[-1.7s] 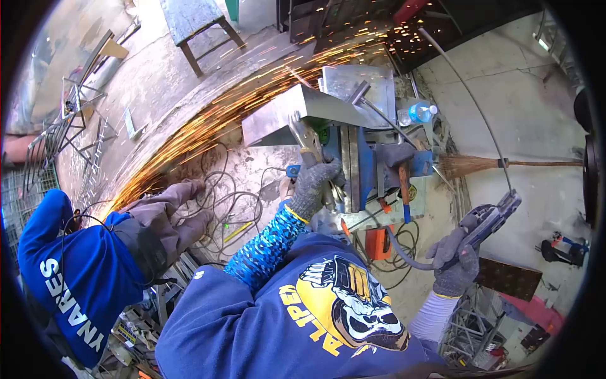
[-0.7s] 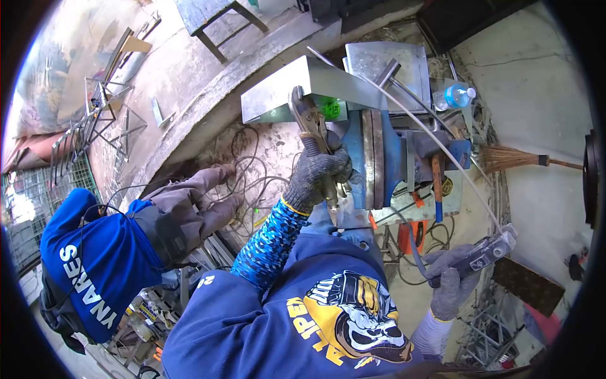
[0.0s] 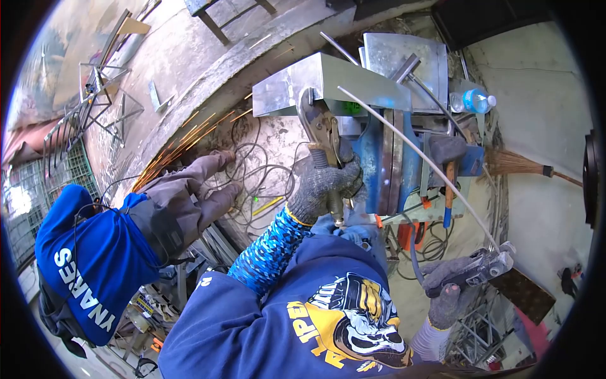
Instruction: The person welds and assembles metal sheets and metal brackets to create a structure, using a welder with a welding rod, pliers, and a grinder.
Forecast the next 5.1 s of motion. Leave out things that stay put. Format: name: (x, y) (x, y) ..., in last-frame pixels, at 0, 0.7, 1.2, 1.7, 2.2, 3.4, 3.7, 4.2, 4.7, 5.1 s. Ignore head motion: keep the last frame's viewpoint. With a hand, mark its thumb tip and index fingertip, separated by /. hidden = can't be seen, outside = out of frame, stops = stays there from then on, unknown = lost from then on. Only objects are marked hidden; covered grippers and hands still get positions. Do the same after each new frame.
folded sheet metal tray: (329, 83) (331, 86) (334, 83) (332, 71) (333, 69) (332, 80) (332, 80) (331, 83) (332, 84) (336, 85)
locking pliers: (324, 140) (326, 144) (327, 138) (326, 126) (327, 124) (325, 136) (325, 136) (324, 146) stops
electrode holder with welding rod: (478, 269) (476, 272) (479, 263) (483, 249) (485, 243) (477, 253) (477, 253) (476, 252) (478, 257) (476, 259)
left hand: (355, 172)/(348, 158) (360, 173)/(350, 161) (360, 169)/(352, 157) (360, 154)/(350, 147) (360, 156)/(352, 143) (361, 169)/(351, 154) (361, 167)/(351, 155) (345, 177)/(362, 171) (354, 172)/(354, 166) (356, 177)/(350, 161)
right hand: (456, 284)/(458, 261) (450, 279)/(466, 258) (450, 276)/(464, 248) (456, 262)/(462, 240) (459, 256)/(460, 239) (449, 266)/(452, 251) (449, 266)/(452, 249) (448, 270)/(454, 249) (454, 272)/(451, 253) (451, 273)/(449, 255)

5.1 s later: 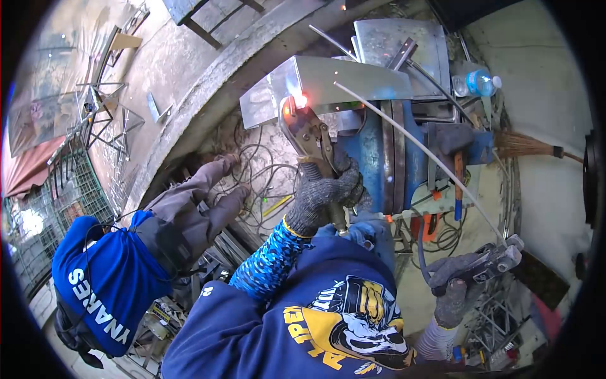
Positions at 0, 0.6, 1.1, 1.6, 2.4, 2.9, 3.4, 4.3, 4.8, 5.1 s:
folded sheet metal tray: (322, 83) (321, 84) (329, 87) (337, 76) (462, 209) (424, 194) (423, 187) (432, 174) (423, 166) (423, 166)
locking pliers: (313, 148) (314, 150) (311, 152) (291, 143) (363, 335) (351, 249) (321, 213) (374, 156) (367, 168) (367, 168)
electrode holder with welding rod: (487, 264) (488, 259) (494, 245) (493, 245) (474, 193) (465, 190) (467, 195) (483, 216) (478, 226) (479, 229)
left hand: (352, 183)/(345, 165) (354, 182)/(344, 165) (341, 190)/(345, 173) (304, 148)/(311, 126) (374, 372)/(384, 356) (343, 270)/(388, 272) (312, 243)/(364, 231) (353, 177)/(423, 190) (352, 227)/(357, 228) (308, 230)/(313, 230)
right hand: (459, 282)/(458, 259) (461, 272)/(459, 254) (479, 265)/(474, 241) (492, 242)/(488, 243) (468, 192)/(469, 196) (455, 188)/(454, 188) (466, 192)/(460, 191) (483, 211)/(479, 216) (479, 219)/(476, 226) (482, 222)/(477, 231)

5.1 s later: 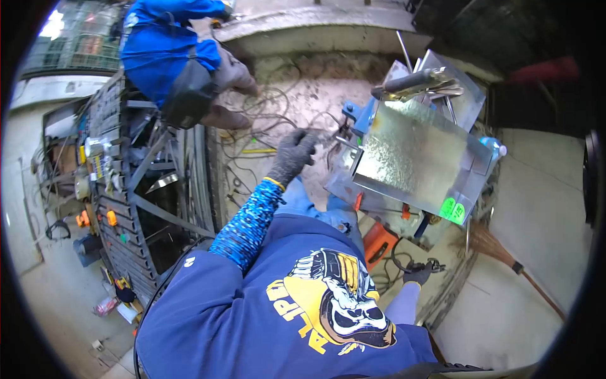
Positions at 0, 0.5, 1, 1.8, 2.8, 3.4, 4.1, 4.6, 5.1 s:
electrode holder with welding rod: (426, 268) (386, 283) (382, 271) (384, 265) (401, 253) (428, 242) (433, 232) (432, 237) (430, 239)
left hand: (315, 135)/(314, 143) (304, 178)/(303, 183) (298, 176)/(298, 181) (299, 175)/(299, 180) (296, 198)/(295, 196) (321, 221)/(326, 221) (340, 226)/(339, 223) (335, 229)/(338, 228) (269, 137)/(265, 143)
right hand: (432, 263)/(424, 268) (401, 276)/(387, 274) (391, 261)/(380, 263) (391, 256)/(379, 257) (399, 251)/(397, 251) (429, 245)/(422, 243) (433, 235)/(425, 237) (423, 245)/(425, 248) (293, 294)/(292, 290)

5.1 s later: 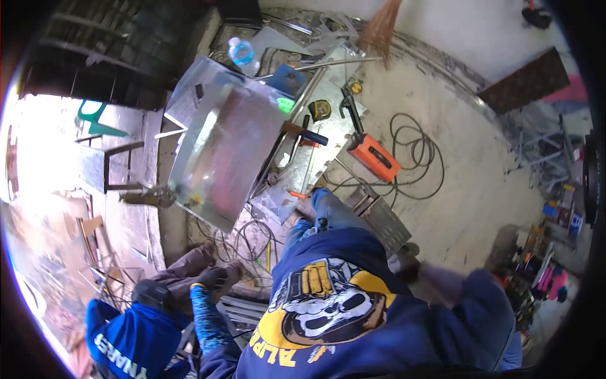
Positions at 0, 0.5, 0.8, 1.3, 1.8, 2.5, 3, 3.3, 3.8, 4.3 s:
dark mesh cloth: hidden hidden hidden (371, 294) (323, 276) (363, 303) (360, 303) (359, 307) (351, 305) (346, 304)
left hand: (221, 268)/(225, 273) (276, 309)/(278, 301) (153, 316)/(159, 311) (286, 293)/(289, 271) (278, 310)/(282, 292) (305, 331)/(305, 320) (304, 342)/(305, 333) (301, 350)/(303, 342) (299, 348)/(302, 341) (293, 342)/(295, 333)
right hand: (390, 267)/(388, 265) (391, 261)/(392, 259) (400, 302)/(403, 294) (384, 302)/(389, 285) (332, 242)/(323, 229) (345, 289)/(337, 275) (351, 293)/(342, 275) (352, 294)/(343, 275) (353, 292)/(343, 270) (349, 290)/(336, 265)

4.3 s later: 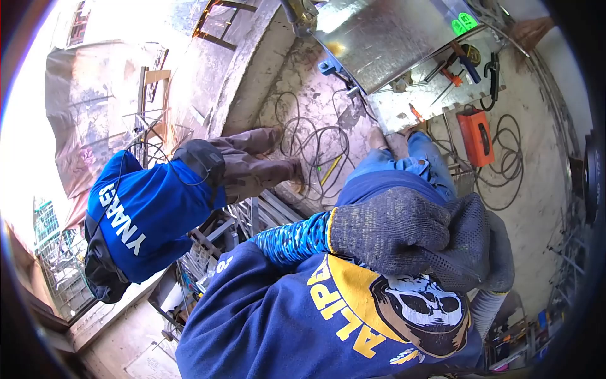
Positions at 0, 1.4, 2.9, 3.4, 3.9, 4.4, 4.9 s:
locking pliers: (301, 14) (301, 14) (301, 14) (301, 14) (301, 14) (301, 14) outside
electrode holder with welding rod: (493, 76) (493, 76) (493, 76) (493, 76) (493, 76) (491, 68) (521, 104)
dark mesh cloth: (461, 244) (471, 231) hidden hidden hidden hidden hidden
left hand: (428, 263)/(434, 250) (328, 236)/(334, 219) (368, 237)/(361, 228) (390, 243)/(383, 237) (386, 188)/(381, 189) (321, 64)/(332, 68) outside
right hand: (444, 236)/(439, 203) (469, 262)/(478, 217) (488, 132)/(489, 132) (505, 195)/(495, 186) (500, 95)/(498, 96) (487, 71)/(488, 76) (515, 106)/(516, 111)

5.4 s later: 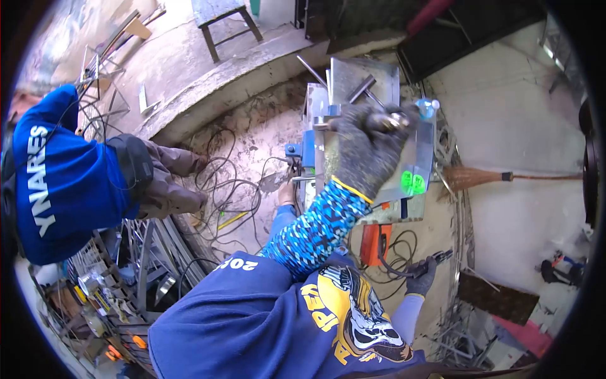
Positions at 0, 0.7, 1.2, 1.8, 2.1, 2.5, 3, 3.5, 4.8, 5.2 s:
folded sheet metal tray: (383, 163) (382, 134) (383, 143) (391, 136) (378, 124) (352, 104) (330, 79) (350, 100) (369, 107) (364, 109)
locking pliers: (365, 121) (348, 174) (347, 191) (345, 184) (332, 174) (319, 187) (310, 169) (347, 177) (295, 174) (316, 169)
electrode holder with welding rod: (432, 262) (462, 241) (476, 247) (492, 271) (480, 268) (478, 255) (483, 242) (494, 253) (487, 257) (511, 263)
left hand: (370, 103)/(385, 108) (350, 221)/(365, 204) (365, 238)/(367, 233) (361, 236)/(374, 215) (355, 223)/(373, 201) (359, 238)/(366, 209) (363, 223)/(368, 196) (379, 231)/(379, 205) (309, 213)/(320, 192) (337, 211)/(345, 192)
right hand: (432, 258)/(429, 258) (457, 249)/(462, 232) (478, 252)/(473, 237) (481, 278)/(487, 261) (472, 273)/(475, 258) (469, 260)/(472, 247) (472, 249)/(475, 235) (484, 262)/(487, 240) (449, 275)/(469, 241) (470, 280)/(494, 246)

